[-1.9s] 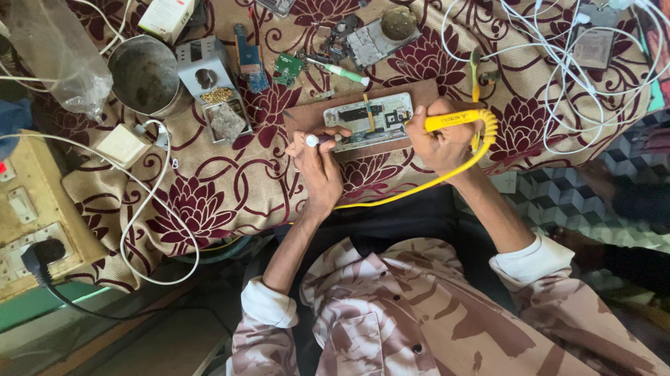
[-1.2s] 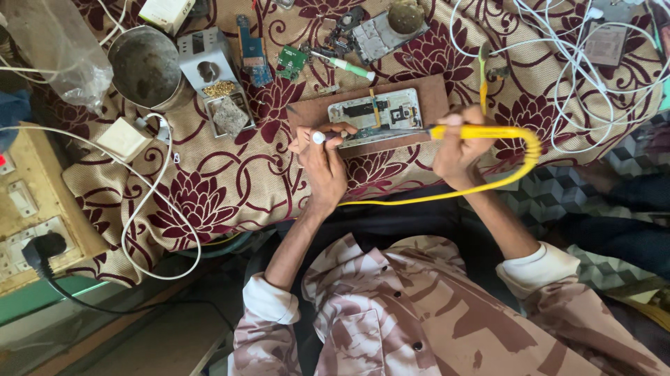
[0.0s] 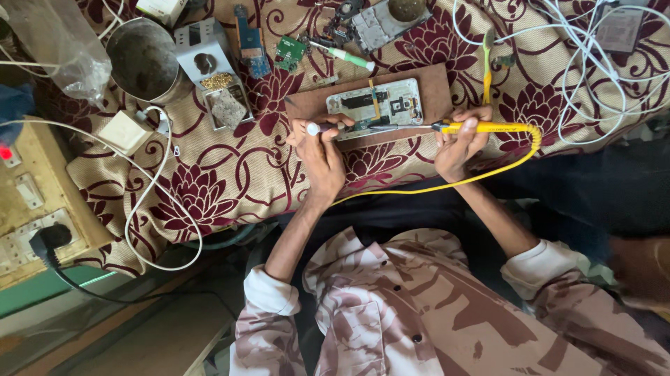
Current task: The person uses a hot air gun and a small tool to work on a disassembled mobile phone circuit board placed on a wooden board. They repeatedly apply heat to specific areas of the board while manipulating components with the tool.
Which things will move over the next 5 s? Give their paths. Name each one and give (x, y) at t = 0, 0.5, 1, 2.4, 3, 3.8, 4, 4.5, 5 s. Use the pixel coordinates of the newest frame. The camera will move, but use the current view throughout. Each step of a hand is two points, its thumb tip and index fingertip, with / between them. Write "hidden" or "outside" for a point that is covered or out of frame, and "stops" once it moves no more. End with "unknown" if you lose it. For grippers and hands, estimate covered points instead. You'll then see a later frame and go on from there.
yellow soldering iron: (459, 127) (455, 128) (456, 126) (447, 128) (446, 120) (462, 4) outside (472, 12) (482, 101)
left hand: (328, 126)/(333, 129) (329, 127)/(336, 130) (325, 128)/(331, 130) (333, 128)/(338, 133) (327, 127)/(333, 132) (338, 124)/(345, 124) (338, 124)/(347, 126) (333, 123)/(341, 125) (324, 126)/(331, 130)
right hand: (472, 118)/(463, 120) (464, 123)/(457, 121) (465, 118)/(458, 120) (433, 109)/(446, 128) (430, 102)/(441, 123) outside/(463, 5) outside/(470, 7) outside/(468, 10) (514, 90)/(485, 90)

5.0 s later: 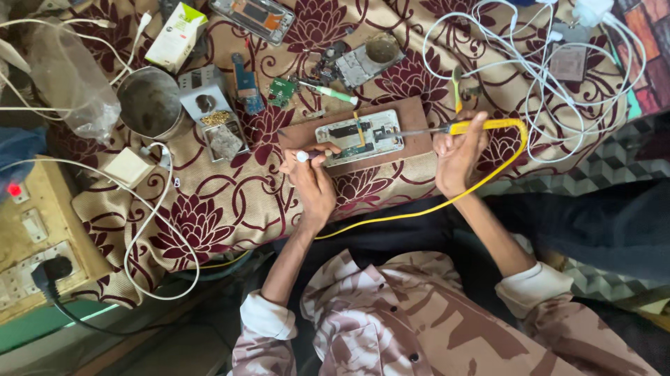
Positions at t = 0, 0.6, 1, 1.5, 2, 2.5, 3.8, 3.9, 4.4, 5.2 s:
yellow soldering iron: (461, 127) (440, 163) stops
right hand: (487, 117)/(462, 118) (448, 160)/(439, 156) (449, 161)/(442, 156) (449, 156)/(440, 155) stops

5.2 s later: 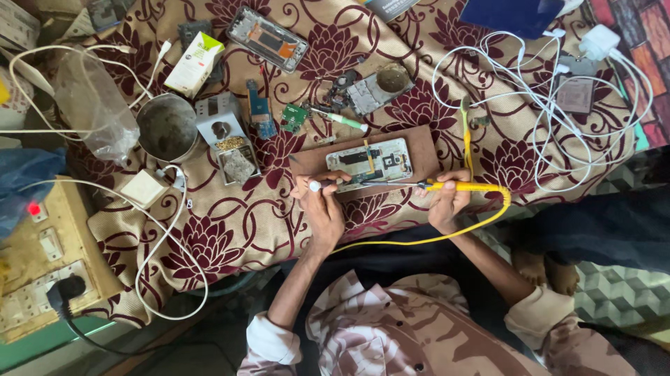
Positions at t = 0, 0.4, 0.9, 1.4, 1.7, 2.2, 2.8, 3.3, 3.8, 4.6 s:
yellow soldering iron: (443, 186) (442, 187) (454, 135) (440, 72) (449, 68) (453, 65) (471, 162) (477, 153) (479, 155) (470, 161)
small purple screwdriver with white cap: (320, 185) (320, 186) (319, 182) (327, 179) (329, 178) (330, 174) (316, 180) (332, 174) (321, 172) (323, 175)
left hand: (326, 180)/(333, 183) (325, 179)/(332, 187) (325, 179)/(332, 180) (333, 176)/(340, 180) (337, 177)/(344, 180) (337, 173)/(343, 175) (323, 177)/(327, 175) (338, 174)/(344, 174) (326, 171)/(334, 169) (329, 175)/(336, 168)
right hand: (452, 179)/(444, 175) (450, 181)/(443, 177) (456, 123)/(454, 127) (437, 60)/(436, 73) (447, 59)/(447, 67) (452, 47)/(452, 58) (491, 161)/(470, 152) (496, 156)/(478, 146) (502, 159)/(481, 147) (494, 161)/(470, 152)

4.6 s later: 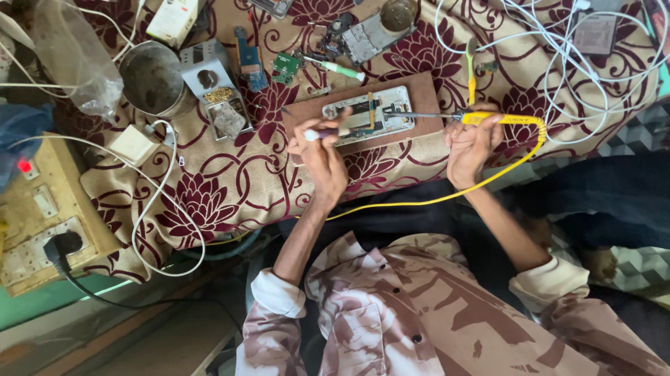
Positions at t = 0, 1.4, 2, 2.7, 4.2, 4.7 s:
yellow soldering iron: (476, 118) (467, 128) (469, 129) (472, 119) (461, 119) (461, 122)
small purple screwdriver with white cap: (320, 134) (315, 146) (309, 151) (318, 146) (305, 142) (318, 143)
left hand: (327, 134)/(333, 127) (323, 143)/(326, 138) (314, 152)/(323, 150) (323, 145)/(327, 136) (311, 142)/(321, 137) (319, 143)/(323, 136)
right hand: (502, 117)/(476, 109) (489, 128)/(467, 122) (496, 130)/(470, 122) (494, 117)/(471, 112) (484, 116)/(460, 108) (479, 123)/(459, 111)

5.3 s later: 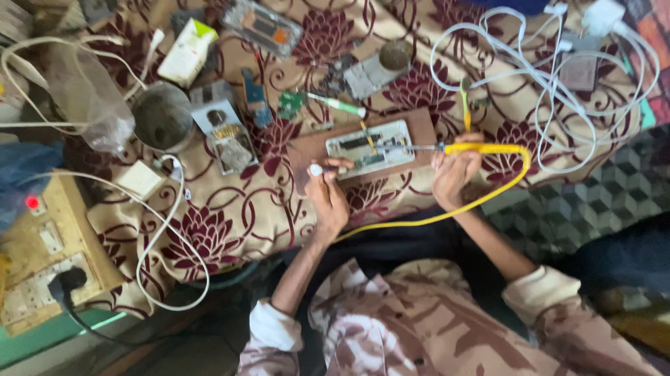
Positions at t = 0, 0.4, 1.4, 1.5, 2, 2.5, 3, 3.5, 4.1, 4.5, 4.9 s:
yellow soldering iron: (461, 148) (456, 151) (448, 154) (447, 153) (445, 153) (445, 154) (451, 154) (452, 151) (456, 154) stops
small purple screwdriver with white cap: (323, 169) (317, 170) (318, 167) (315, 171) (314, 168) (315, 170) (315, 173) (309, 176) (322, 175) (323, 176) (329, 178)
right hand: (477, 147)/(467, 139) (469, 152)/(454, 140) (461, 145)/(446, 143) (460, 145)/(445, 143) (456, 144)/(442, 141) (452, 147)/(442, 143) (463, 150)/(451, 144) (466, 151)/(453, 142) (472, 151)/(460, 144) (468, 154)/(458, 149) (466, 153)/(455, 151)

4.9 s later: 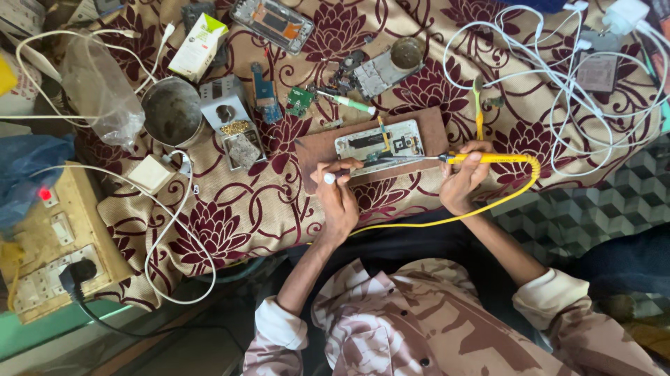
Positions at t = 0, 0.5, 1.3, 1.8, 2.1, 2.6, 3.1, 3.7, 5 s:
yellow soldering iron: (464, 159) (465, 153) (471, 147) (465, 152) (456, 154) (451, 162) (470, 172) (485, 150) (468, 161)
small purple screwdriver with white cap: (337, 175) (344, 172) (350, 169) (344, 171) (348, 171) (344, 170) (335, 172) (336, 171) (336, 179)
right hand: (477, 153)/(465, 151) (474, 142)/(465, 145) (484, 133)/(475, 139) (460, 139)/(457, 143) (443, 143)/(445, 145) (434, 149)/(437, 149) (465, 166)/(464, 160) (506, 148)/(486, 143) (486, 159)/(472, 154)

